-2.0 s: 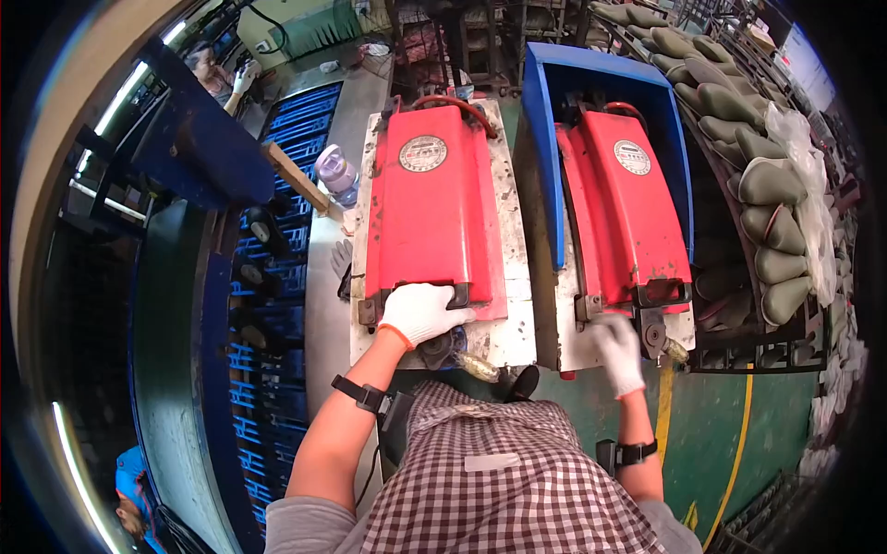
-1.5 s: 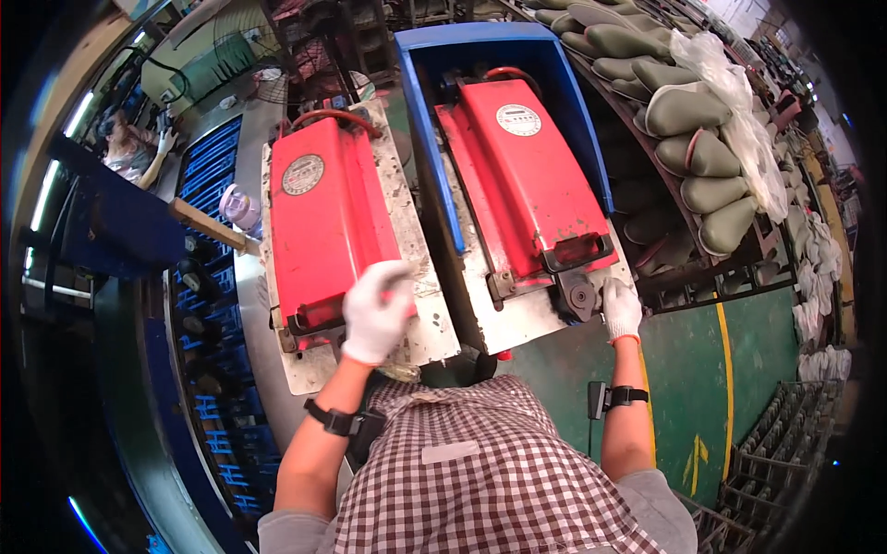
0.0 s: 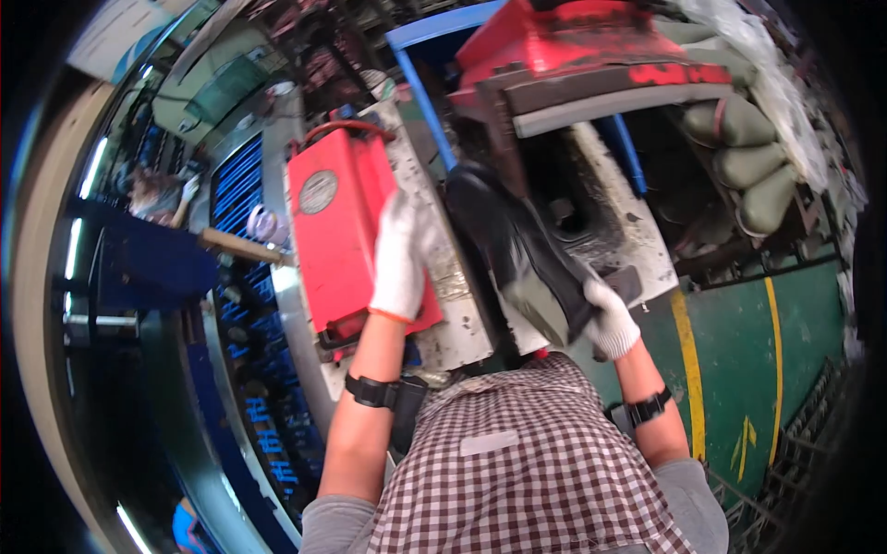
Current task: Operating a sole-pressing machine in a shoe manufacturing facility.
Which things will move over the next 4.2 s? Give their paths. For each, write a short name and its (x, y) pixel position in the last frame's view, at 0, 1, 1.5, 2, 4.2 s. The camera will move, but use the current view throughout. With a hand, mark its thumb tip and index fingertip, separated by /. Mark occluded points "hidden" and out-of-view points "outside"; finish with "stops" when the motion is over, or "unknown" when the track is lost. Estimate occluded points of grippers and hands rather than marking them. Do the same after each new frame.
black shoe on green last: (520, 256) (480, 323) (434, 321) (412, 334) (281, 418)
left hand: (399, 207)/(403, 191) (391, 315)/(366, 273) (307, 309)/(314, 284) (309, 321)/(302, 302) (303, 464)/(312, 460)
right hand: (586, 283)/(556, 257) (504, 322)/(475, 332) (493, 316)/(462, 317) (464, 385)/(432, 323) (415, 384)/(389, 371)

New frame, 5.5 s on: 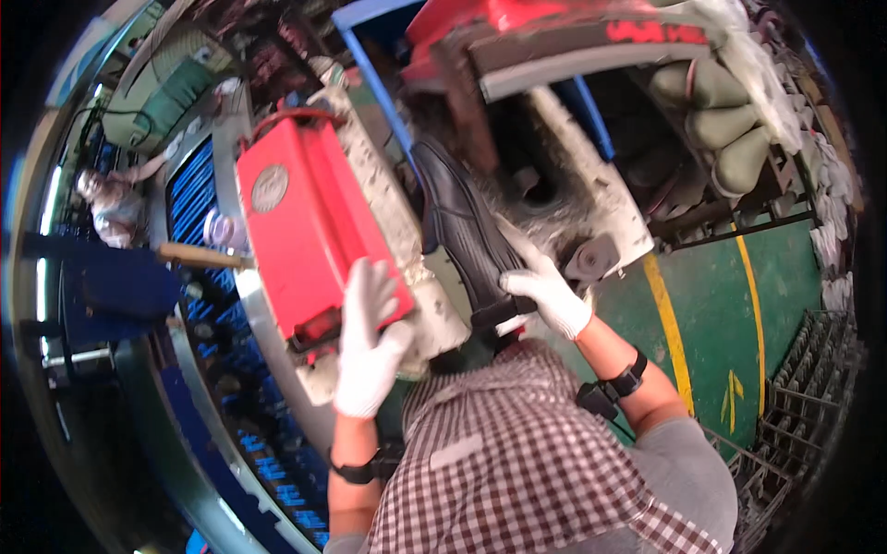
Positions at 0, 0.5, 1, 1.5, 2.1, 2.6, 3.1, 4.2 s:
red press lid: (554, 28) (564, 30) (599, 43) (520, 122) stops
latch lever with tape-wrapped handle: (588, 277) (588, 277) (588, 277) (590, 286) (617, 266) (602, 255) stops
black shoe on green last: (467, 233) (516, 145) (538, 165) hidden hidden hidden hidden hidden
left hand: (409, 325)/(361, 261) outside (584, 12)/outside (561, 223)/(585, 190) (556, 247)/(575, 224) (373, 304)/(360, 294) (385, 314)/(365, 317) (387, 317)/(368, 319)
right hand: (503, 281)/(495, 239) (519, 177)/(521, 132) (534, 172)/(554, 136) (598, 295)/(584, 296) (657, 235)/(654, 226) (614, 230)/(617, 228) (612, 224)/(616, 221) (618, 224)/(624, 223)

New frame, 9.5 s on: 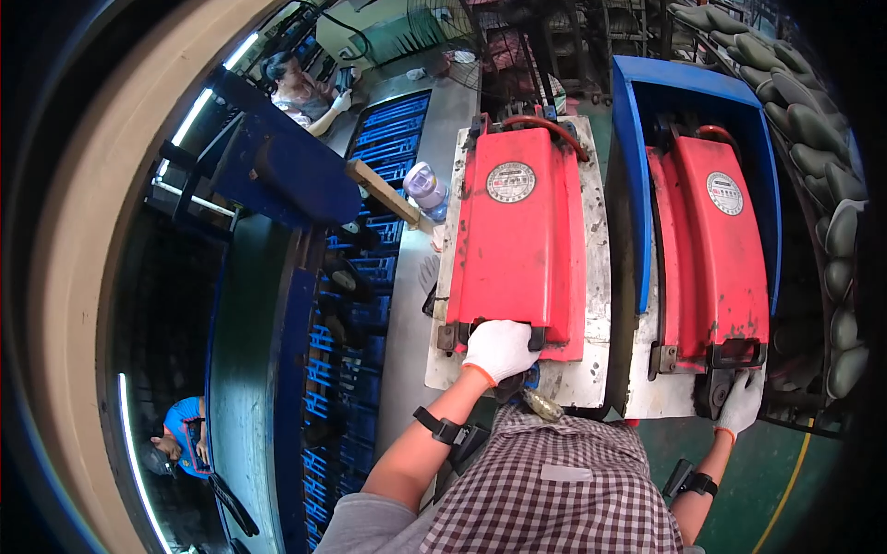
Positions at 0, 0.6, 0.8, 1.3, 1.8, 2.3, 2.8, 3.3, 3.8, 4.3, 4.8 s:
red press lid: (513, 240) (513, 240) (513, 240) (513, 240) (513, 240) (505, 239) (489, 183) (446, 205) stops
latch lever with tape-wrapped handle: (531, 397) (531, 397) (531, 397) (531, 397) (512, 406) (495, 401) (480, 407) stops
black shoe on green last: hidden hidden hidden hidden hidden hidden (515, 253) (523, 285) (519, 395) (522, 393) (510, 391)
left hand: (539, 350)/(520, 342) (541, 349)/(520, 343) (539, 349)/(517, 345) (547, 352)/(520, 341) (550, 358)/(526, 346) (531, 347)/(514, 331) (440, 226)/(408, 163) (412, 338)/(404, 302) (482, 370)/(485, 323) (480, 371)/(481, 321) (461, 361)/(466, 326)
right hand: (749, 372)/(759, 367) (749, 371)/(753, 371) (747, 370)/(750, 372) (580, 389)/(579, 380) (501, 443)/(512, 452) (477, 435)/(503, 440) (497, 286)/(512, 246) (557, 314)/(547, 292) (582, 422)/(551, 387) (592, 418)/(558, 382) (591, 417)/(560, 386)

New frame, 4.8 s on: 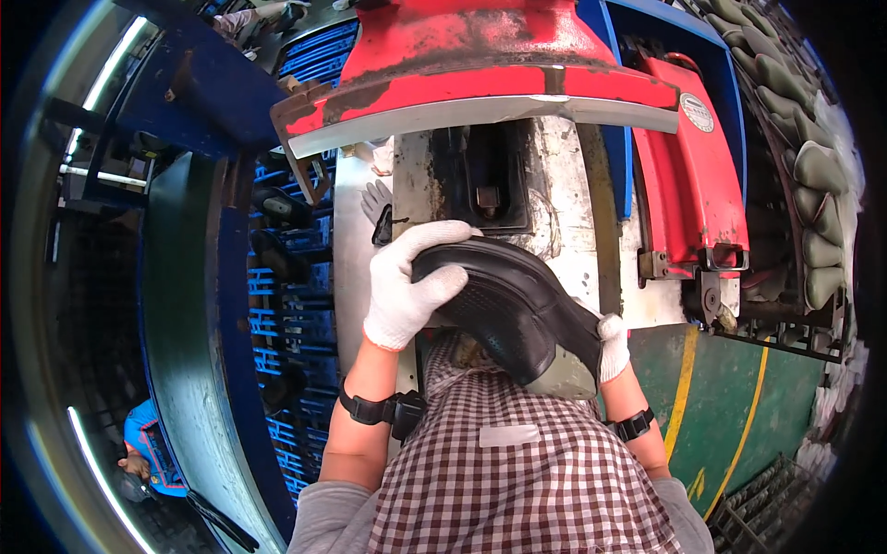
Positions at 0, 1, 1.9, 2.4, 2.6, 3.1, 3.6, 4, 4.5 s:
red press lid: (478, 58) (478, 58) (478, 58) (478, 58) (478, 58) (478, 58) (478, 58) (478, 58) (505, 75)
black shoe on green last: (516, 307) (452, 311) (336, 316) (274, 305) (284, 299) (284, 299) (284, 299) hidden hidden
black shoe on green last: hidden hidden hidden hidden hidden (294, 381) (386, 277) (476, 162) (480, 166)
left hand: (464, 275)/(462, 231) (393, 239)/(366, 209) (320, 329)/(350, 301) (276, 306)/(259, 313) (273, 328)/(271, 341) (275, 381)/(285, 372) (380, 335)/(382, 305) (305, 190)/(232, 126) outside
right hand: (602, 327)/(554, 299) (526, 348)/(499, 294) (429, 324)/(413, 285) (489, 294)/(480, 279) (498, 293)/(489, 278) (497, 290)/(487, 278) (394, 322)/(404, 256) (463, 176)/(480, 129) (486, 175)/(505, 143)

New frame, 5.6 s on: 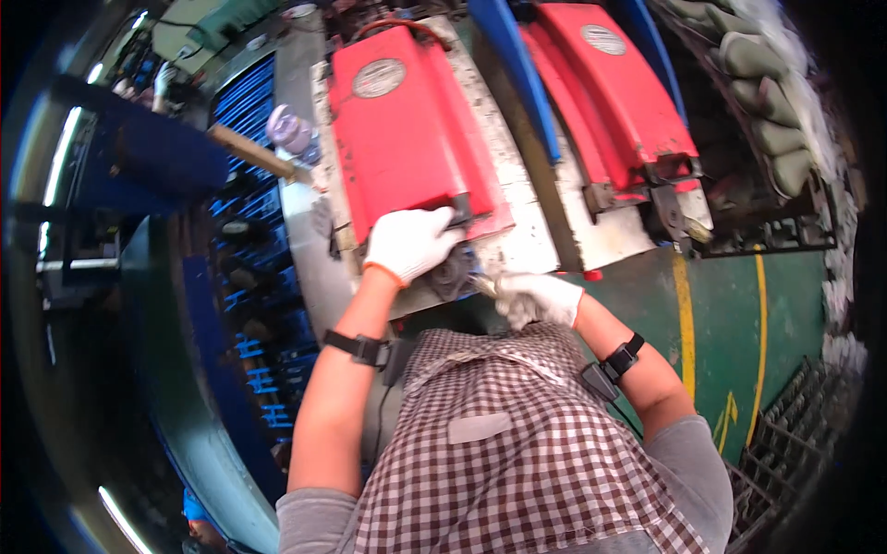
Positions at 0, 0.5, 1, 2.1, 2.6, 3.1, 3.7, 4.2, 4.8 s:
latch lever with tape-wrapped handle: (478, 283) (444, 272) stops
latch lever with tape-wrapped handle: (685, 226) (676, 223) (662, 245) (673, 240) stops
black shoe on green last: hidden hidden hidden (581, 219) (563, 255) (445, 224) (311, 369) (292, 360) (288, 358)
left hand: (458, 234)/(440, 227) (520, 194)/(522, 175) (662, 201)/(679, 177) (585, 154)/(566, 119) (571, 214)/(540, 167) (366, 282)/(368, 209) (295, 366)/(300, 367) (275, 359)/(271, 361) (301, 448)/(307, 442)
right hand: (499, 282)/(488, 291) (689, 216)/(691, 212) (667, 254)/(670, 257) (667, 239)/(620, 220) (617, 259)/(569, 253) (545, 233)/(494, 221) (475, 289)/(454, 276) unknown

